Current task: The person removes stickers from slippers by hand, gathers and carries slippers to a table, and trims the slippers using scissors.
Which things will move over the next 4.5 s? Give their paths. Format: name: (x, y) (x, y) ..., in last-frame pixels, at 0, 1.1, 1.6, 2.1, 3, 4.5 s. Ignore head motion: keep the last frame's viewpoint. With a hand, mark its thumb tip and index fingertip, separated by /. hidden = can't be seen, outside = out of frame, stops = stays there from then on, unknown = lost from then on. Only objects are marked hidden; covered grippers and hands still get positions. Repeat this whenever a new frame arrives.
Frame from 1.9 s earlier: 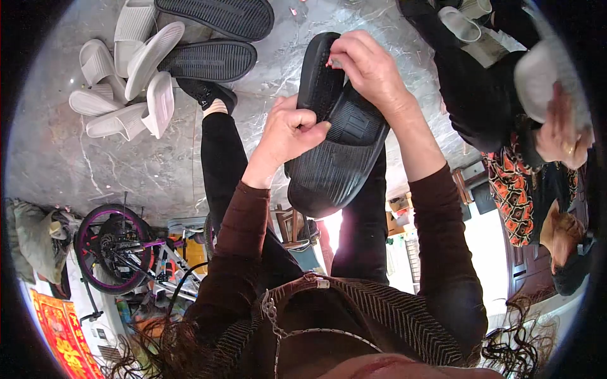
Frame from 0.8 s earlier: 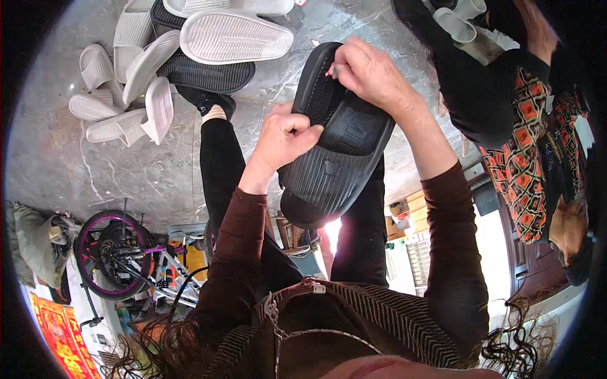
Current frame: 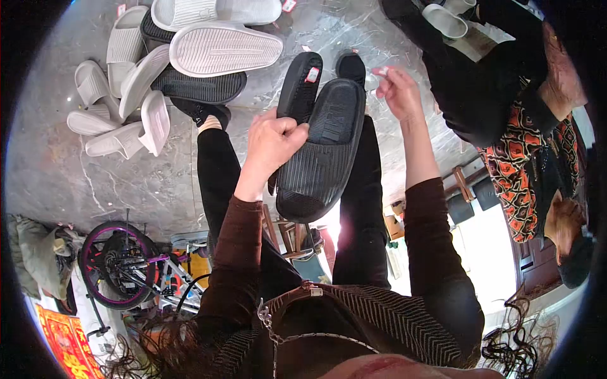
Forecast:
red and white sticker: (312, 75) (315, 71) (318, 74) (316, 75) (322, 82) (387, 57)
right hand: (389, 71)/(383, 69) (376, 68)/(373, 67) (333, 71)/(334, 64) (323, 70)/(324, 61) (328, 77)/(337, 70) (393, 49)/(389, 43)

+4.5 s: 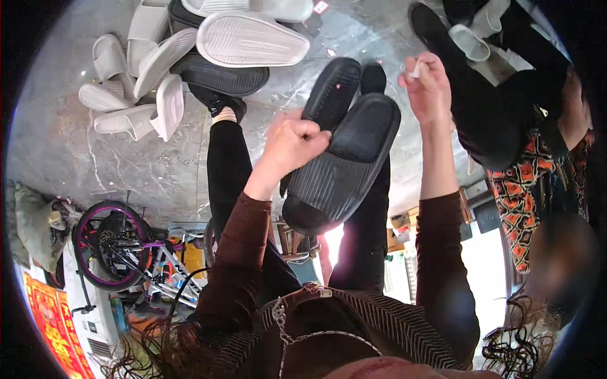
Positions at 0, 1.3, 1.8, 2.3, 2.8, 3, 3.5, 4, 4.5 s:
black slipper pair: (340, 147) (148, 138) (143, 144) stops
left hand: (325, 138)/(311, 143) (127, 148)/(115, 151) (197, 7)/(181, 7) (192, 63)/(182, 55) (107, 247)/(110, 239) (88, 307)/(90, 298) (182, 350)/(182, 342) (209, 357)/(205, 347) (179, 351)/(174, 345)
right hand: (422, 63)/(419, 57) (356, 66)/(355, 72) (361, 90)/(354, 92) (374, 101)/(369, 95) (423, 159)/(422, 145) (496, 224)/(493, 204) (368, 359)/(364, 350) (372, 236)/(378, 233) (279, 315)/(289, 307)

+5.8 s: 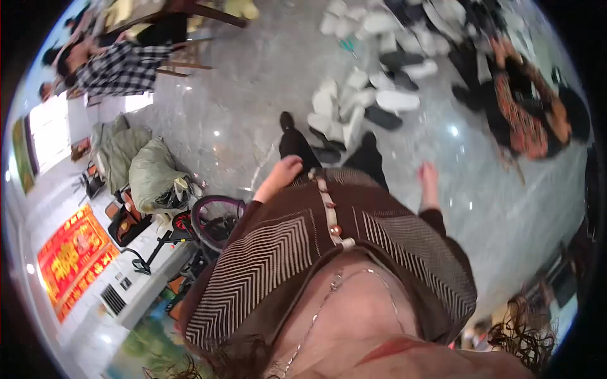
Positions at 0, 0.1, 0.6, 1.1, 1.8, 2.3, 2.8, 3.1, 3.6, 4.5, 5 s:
teal scissors: (347, 45) (347, 45) (347, 45) (347, 45) (347, 45) (347, 45) (339, 53) (334, 58) (327, 66) (342, 73) (349, 95)
left hand: (301, 167)/(301, 162) (293, 155)/(293, 152) (226, 89)/(230, 90) (252, 114)/(254, 112) (264, 103)/(266, 101) (310, 89)/(312, 89) (323, 91)/(325, 93) (319, 82)/(322, 84) (323, 88)/(326, 90) (328, 98)/(330, 100) (328, 86)/(326, 88)
right hand: (424, 163)/(421, 169) (420, 165)/(417, 169) (316, 95)/(316, 102) (369, 114)/(368, 118) (355, 96)/(358, 103) (350, 87)/(350, 89) (341, 52)/(344, 50) (338, 66)/(342, 65) (333, 70)/(338, 67) (342, 76)/(344, 78) (348, 106)/(353, 104)

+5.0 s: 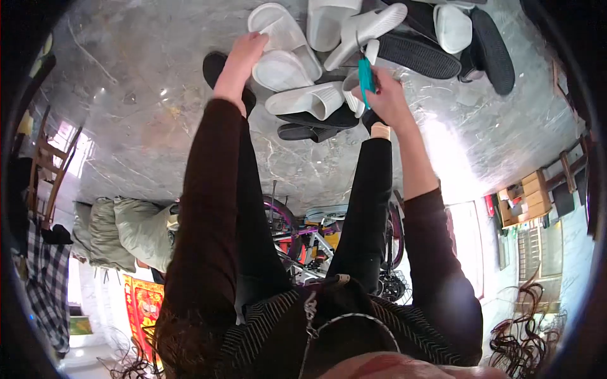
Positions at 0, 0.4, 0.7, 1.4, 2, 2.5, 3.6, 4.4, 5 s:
white slipper pair: (283, 49) (277, 47) (257, 71) (277, 93) (256, 111) (227, 111) (225, 121) (244, 115) (243, 111)
white slipper pair: (349, 27) (349, 27) (349, 27) (326, 36) (289, 62) (214, 52) (234, 61) (297, 80) hidden
white slipper pair: (324, 97) (324, 97) (324, 97) (324, 97) (324, 97) (324, 97) (337, 84) (392, 115) (340, 120)
teal scissors: (365, 76) (400, 108) (432, 51) (357, 46) (344, 155) (365, 121) (293, 31) stops
left hand: (271, 38)/(267, 41) (279, 36)/(285, 39) (254, 83)/(266, 80) (261, 101)/(272, 92) (226, 102)/(240, 87) (191, 102)/(199, 100) (209, 112)/(216, 108) (292, 126)/(292, 121) (313, 124)/(314, 107)
right hand: (360, 90)/(367, 70) (377, 112)/(388, 103) (391, 44)/(405, 30) (344, 45)/(352, 32) (312, 149)/(312, 124) (351, 121)/(359, 124) (338, 99)/(339, 98) (401, 129)/(398, 125) (347, 147)/(347, 129)

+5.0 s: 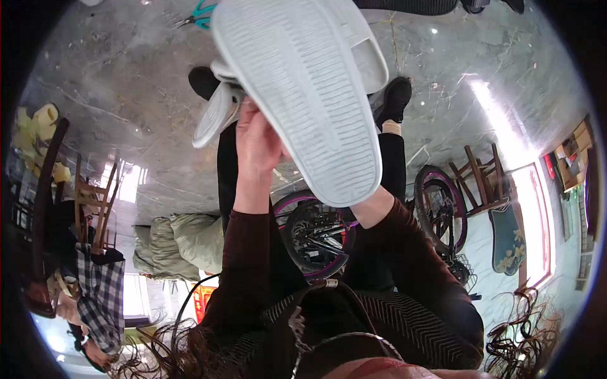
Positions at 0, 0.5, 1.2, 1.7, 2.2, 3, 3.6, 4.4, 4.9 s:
black slipper pair: (323, 104) (323, 104) (339, 104) (503, 110) (313, 69) (165, 39) (149, 45) (122, 113) (251, 111)
white slipper pair: (216, 116) (195, 127) (166, 144) (244, 141) (243, 136) (250, 133) (231, 166) (201, 170) (230, 167)
white slipper pair: hidden hidden hidden (256, 88) (265, 104) (252, 112) (218, 124) (186, 149) (205, 140)
white slipper pair: (308, 90) (250, 84) (235, 100) (318, 140) (306, 181) (298, 102) (204, 124) (160, 187) (180, 61)
left hand: (264, 106)/(265, 87) (220, 108)/(227, 88) (209, 135)/(215, 116) (298, 126)/(300, 122) (305, 124)/(300, 119) (289, 123)/(293, 125) (258, 131)/(262, 135) (210, 120)/(221, 114) (259, 133)/(267, 109)
right hand: (304, 119)/(301, 97) (306, 144)/(302, 131) (350, 117)/(346, 120) (516, 150)/(514, 135) (326, 109)/(322, 98) (368, 97)/(359, 80) (178, 42)/(172, 26) (218, 95)/(219, 80) (270, 147)/(265, 122)

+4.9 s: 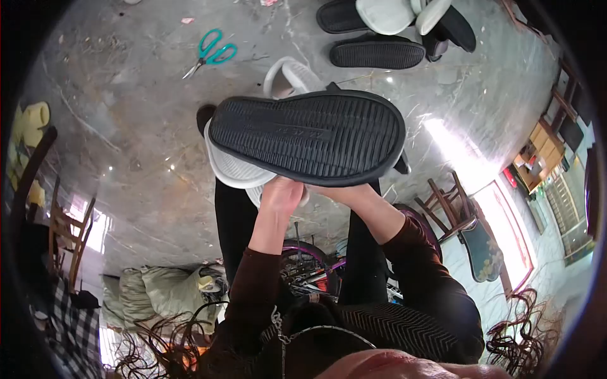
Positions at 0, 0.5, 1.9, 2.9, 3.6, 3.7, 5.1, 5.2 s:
black slipper pair: (308, 135) (315, 124) (280, 104) (205, 108) (196, 110) (193, 111) (87, 194) (64, 279)
white slipper pair: (261, 192) (256, 189) (281, 174) (236, 171) (261, 167) (263, 167) (186, 216) (160, 254)
white slipper pair: (237, 166) (241, 152) (326, 144) (280, 135) (279, 130) (279, 130) (228, 156) (198, 221)
white slipper pair: (289, 78) (294, 89) (341, 113) (288, 97) (286, 89) (286, 88) (229, 91) (187, 164)
black slipper pair: (370, 45) (370, 45) (449, 120) outside (353, 63) (357, 72) (532, 145) (548, 213)
off-white slipper: hidden hidden hidden hidden outside outside (457, 170) (472, 211)
left hand: (295, 161)/(296, 143) (307, 154)/(300, 143) (278, 140)/(293, 146) (229, 137)/(242, 141) (223, 134)/(232, 135) (223, 136)/(231, 135) (157, 169)/(170, 178) (130, 217)/(144, 228)
right hand: (304, 173)/(299, 152) (389, 148)/(381, 152) (477, 128)/(469, 112) (301, 7)/(300, 5) (392, 119)/(387, 100) (397, 119)/(393, 102) (505, 172)/(498, 166) (513, 213)/(506, 214)

